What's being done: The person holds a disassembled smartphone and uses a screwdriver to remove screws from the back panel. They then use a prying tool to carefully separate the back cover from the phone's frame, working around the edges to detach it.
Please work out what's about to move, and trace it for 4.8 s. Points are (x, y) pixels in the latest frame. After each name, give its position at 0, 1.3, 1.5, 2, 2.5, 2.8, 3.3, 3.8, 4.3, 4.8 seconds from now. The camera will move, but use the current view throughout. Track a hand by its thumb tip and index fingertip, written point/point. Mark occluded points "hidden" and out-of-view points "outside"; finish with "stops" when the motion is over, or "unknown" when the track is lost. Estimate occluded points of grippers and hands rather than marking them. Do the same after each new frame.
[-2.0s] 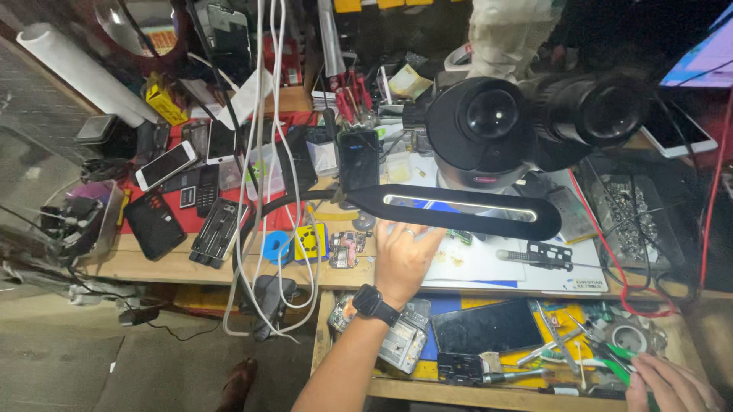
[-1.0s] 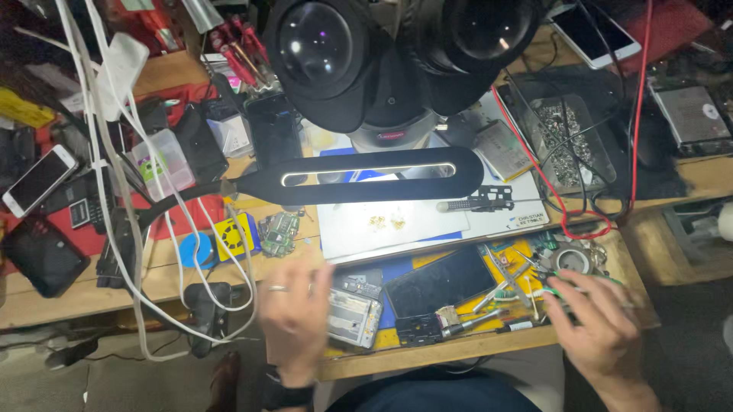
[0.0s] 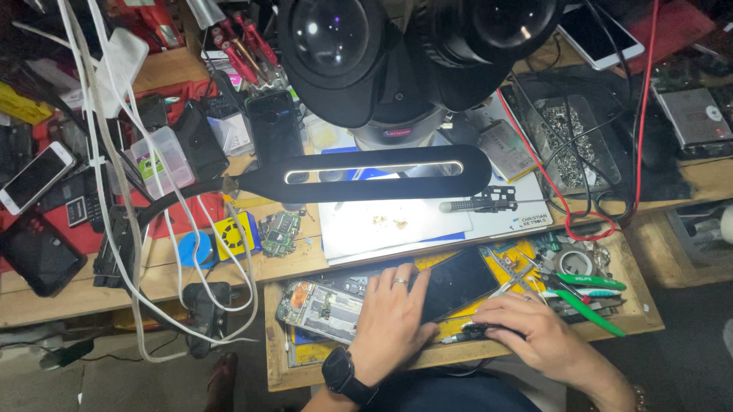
black smartphone with exposed battery: (454, 285) (419, 295) (418, 295) (411, 288) (416, 288) (425, 288) (433, 291) (435, 297) (411, 311) (425, 303)
left hand: (434, 329)/(427, 267) (406, 293)/(423, 277) (404, 295)/(420, 279) (398, 284)/(414, 270) (402, 288)/(415, 272) (411, 299)/(423, 273) (398, 297)/(390, 265) (407, 297)/(401, 264) (405, 314)/(384, 261) (193, 357)/(221, 368)
right hand: (490, 330)/(479, 316) (441, 262)/(437, 232) (441, 265)/(436, 238) (417, 322)/(428, 274) (418, 344)/(435, 278) (419, 350)/(442, 277) (459, 300)/(426, 291) (451, 309)/(434, 272) (425, 332)/(410, 286) (418, 348)/(411, 281)

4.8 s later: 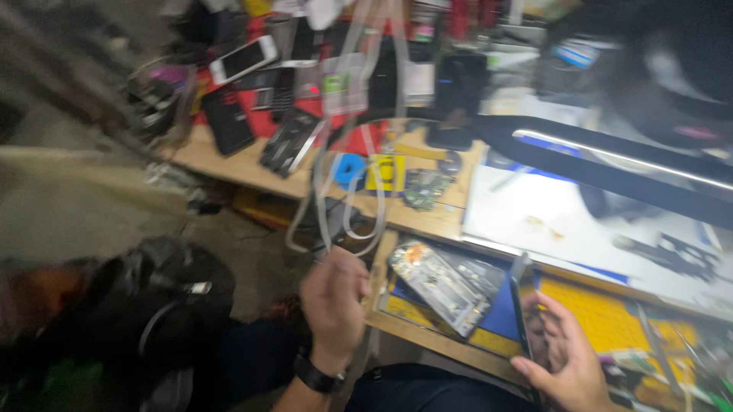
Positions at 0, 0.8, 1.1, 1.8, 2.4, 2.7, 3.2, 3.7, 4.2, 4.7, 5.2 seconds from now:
black smartphone with exposed battery: (531, 324) (543, 307) (548, 302) (549, 308) (542, 330) (539, 327) (483, 312) (412, 299) (408, 295) (404, 290) (401, 287)
white charging cable: hidden (70, 125) (54, 113) (63, 115) (192, 199) (212, 214) (204, 213) (208, 180) (206, 182) (202, 182) (202, 195)
left hand: (347, 258)/(360, 280) (64, 119)/(63, 116) (53, 90)/(32, 87) (81, 94)/(75, 91) (238, 223)/(235, 221) (287, 266)/(291, 262) (308, 287)/(305, 277) (355, 263)/(356, 253) (355, 259)/(353, 252) (352, 263)/(349, 259) (346, 273)/(344, 272)
right hand: (518, 363)/(537, 296) (536, 278)/(514, 282) (527, 280)/(513, 276) (523, 301)/(525, 277) (523, 371)/(544, 305) (526, 363)/(543, 301) (478, 357)/(489, 293) (408, 318)/(406, 279) (398, 319)/(407, 275) (388, 321)/(414, 268) (381, 321)/(418, 263)

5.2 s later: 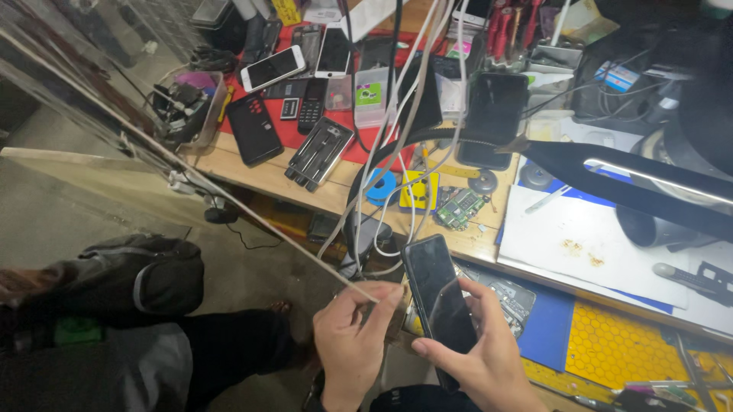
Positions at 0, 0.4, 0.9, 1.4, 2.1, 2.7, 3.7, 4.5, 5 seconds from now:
black smartphone with exposed battery: (440, 309) (536, 331) (582, 346) (604, 342) (624, 338) (642, 357) (610, 350) (494, 291) (422, 280)
silver phone chassis with copper patch: (470, 297) (470, 297) (470, 297) (470, 297) (470, 297) (470, 297) (470, 297) (470, 297) (490, 302)
white charging cable: (246, 209) (232, 213) hidden hidden hidden hidden hidden hidden hidden
left hand: (390, 294)/(387, 294) (311, 284)/(314, 276) (533, 328)/(533, 316) (557, 309)/(558, 312) (568, 297)/(564, 304) (589, 338)/(579, 336) (589, 317)/(588, 323) (483, 264)/(493, 250) (409, 249)/(427, 242)
right hand: (421, 345)/(457, 284) (518, 366)/(550, 310) (552, 383)/(614, 333) (567, 374)/(659, 338) (584, 366)/(677, 335) (626, 382)/(655, 338) (569, 385)/(628, 339) (577, 386)/(579, 366) (488, 345)/(504, 301)

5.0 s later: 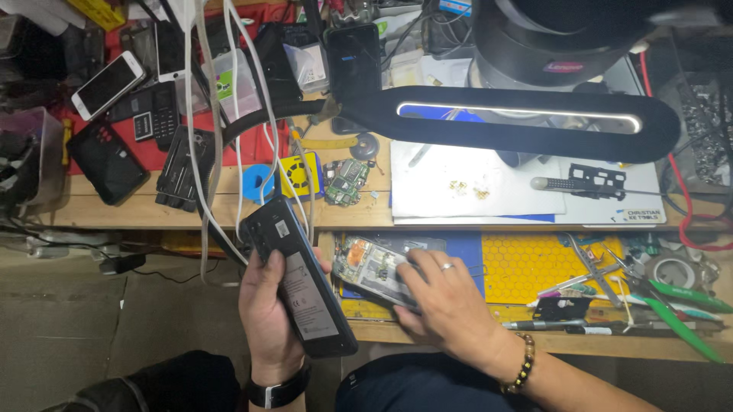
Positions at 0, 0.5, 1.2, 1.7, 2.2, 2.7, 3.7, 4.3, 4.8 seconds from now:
black smartphone with exposed battery: (298, 278) (332, 275) (395, 293) (359, 286) (348, 285) (378, 289) (404, 296) stops
green-handled cutters: (681, 311) (681, 311) (681, 311) (681, 311) (681, 311) (681, 311) (691, 265) (651, 280) (651, 280)
silver phone chassis with copper patch: (381, 272) (397, 258) (468, 252) stops
square black motherboard cover plate: (561, 309) (561, 309) (588, 311) (581, 260) (543, 251) stops
gray precision screwdriver: (559, 184) (559, 184) (559, 184) (559, 184) (559, 184) (559, 184) (559, 184) (559, 184) (544, 236)
thin metal prying tool: hidden hidden hidden hidden hidden hidden (646, 272) (683, 226) (674, 206)
left hand: (271, 252)/(293, 236) (314, 252)/(325, 231) (371, 260)/(387, 224) (331, 257)/(347, 220) (316, 258)/(341, 222) (337, 255)/(371, 223) (371, 257)/(404, 230) stops
right hand: (399, 311)/(400, 265) (397, 298)/(405, 254) (601, 315)/(601, 305) (613, 282)/(620, 271) (571, 272)/(577, 258) (687, 284)/(696, 277) (645, 294)/(657, 275) (653, 235)/(643, 230) (596, 240)/(593, 230)

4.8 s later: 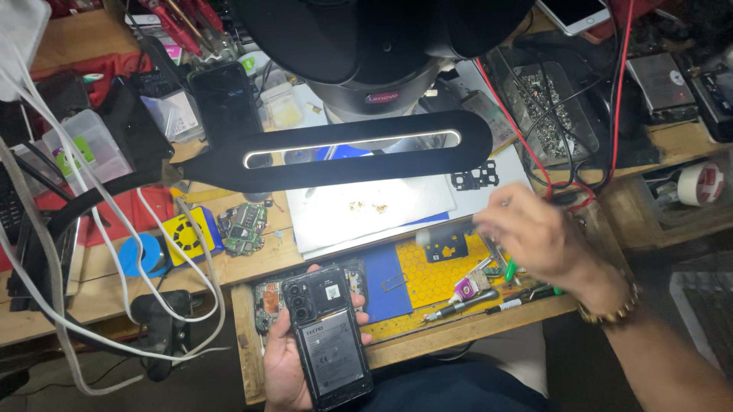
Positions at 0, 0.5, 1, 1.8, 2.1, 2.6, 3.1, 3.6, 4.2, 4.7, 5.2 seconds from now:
black smartphone with exposed battery: (326, 338) (327, 338) (328, 339) (349, 335) (348, 334) (349, 335) (350, 344) stops
gray precision screwdriver: (449, 231) (437, 277) stops
narrow black plastic bracket: (474, 176) (465, 179) (498, 146) hidden hidden hidden hidden hidden hidden hidden hidden
thin metal prying tool: (529, 186) (517, 170) (503, 154) (401, 275) (372, 275) (369, 270) (380, 268) (379, 271) (390, 271) (395, 272) (411, 269)
left hand: (284, 304)/(317, 267) (286, 306)/(317, 269) (285, 306)/(318, 270) (305, 302)/(332, 263) (303, 301)/(334, 263) (305, 301)/(335, 263) (310, 306)/(337, 266) (311, 300)/(343, 267) (316, 295)/(351, 264) (317, 296)/(352, 265) (314, 294)/(371, 279)
right hand: (481, 230)/(477, 221) (480, 214)/(483, 180) (496, 146)/(497, 132) (437, 292)/(425, 278) (396, 288)/(395, 272) (388, 283)/(387, 269) (395, 272)/(385, 253) (393, 278)/(385, 259) (397, 287)/(393, 265) (402, 282)/(398, 263) (433, 282)/(425, 268)

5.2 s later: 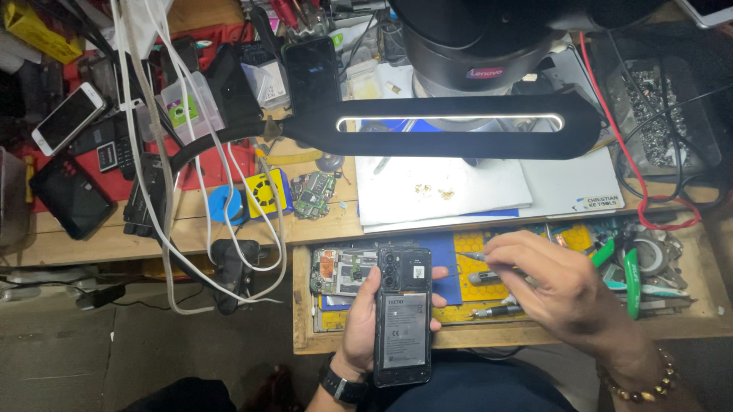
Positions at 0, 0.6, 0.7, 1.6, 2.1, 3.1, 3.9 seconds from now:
thin metal prying tool: (474, 256) (453, 268) (458, 268) (469, 270) (468, 268) (465, 265) (459, 270)
left hand: (371, 266)/(428, 261) (374, 266)/(436, 271) (376, 267)/(437, 273) (376, 268)/(423, 261) (379, 268)/(427, 265) (380, 269)/(434, 269) (376, 264)/(437, 266)
right hand: (495, 274)/(491, 258) (475, 287)/(473, 273) (467, 283)/(471, 269) (482, 282)/(469, 259) (486, 285)/(466, 267) (478, 285)/(471, 257) (484, 295)/(473, 274)

